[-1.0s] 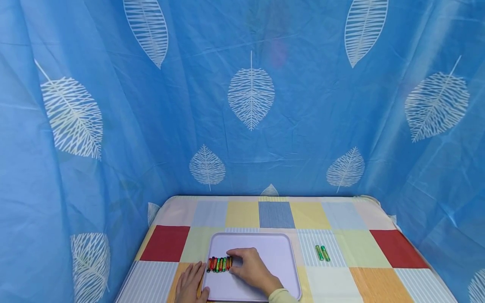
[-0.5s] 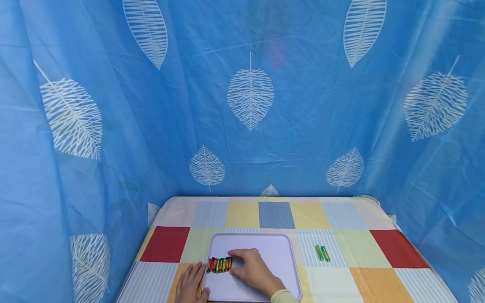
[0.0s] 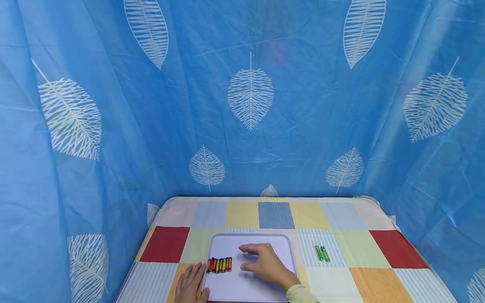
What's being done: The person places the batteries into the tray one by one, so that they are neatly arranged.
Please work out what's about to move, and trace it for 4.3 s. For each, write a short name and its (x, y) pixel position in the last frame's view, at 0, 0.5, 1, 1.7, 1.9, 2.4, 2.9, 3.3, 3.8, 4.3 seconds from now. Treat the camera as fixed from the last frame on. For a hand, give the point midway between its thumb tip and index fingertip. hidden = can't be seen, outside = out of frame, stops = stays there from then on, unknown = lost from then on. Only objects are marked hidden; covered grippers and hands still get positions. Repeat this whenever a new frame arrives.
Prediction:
green battery: (325, 253) (325, 253) (325, 253) (325, 253) (325, 253) (325, 253) (326, 253) (326, 253) (315, 251) (293, 256)
right hand: (241, 260) (257, 256) (282, 254) (314, 253) (322, 253) (326, 254) (326, 254) (325, 254) (315, 252) (293, 256)

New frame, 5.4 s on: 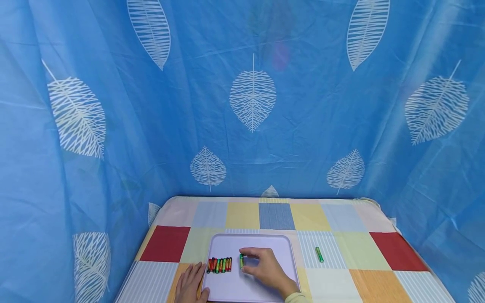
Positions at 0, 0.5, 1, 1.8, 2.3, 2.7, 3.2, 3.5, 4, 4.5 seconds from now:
green battery: (319, 254) (319, 254) (319, 254) (319, 254) (319, 254) (319, 254) (319, 254) (319, 253) (308, 250) (274, 257)
right hand: (242, 262) (234, 265) (233, 264) (264, 256) (288, 254) (305, 253) (318, 255) (319, 256) (308, 252) (277, 259)

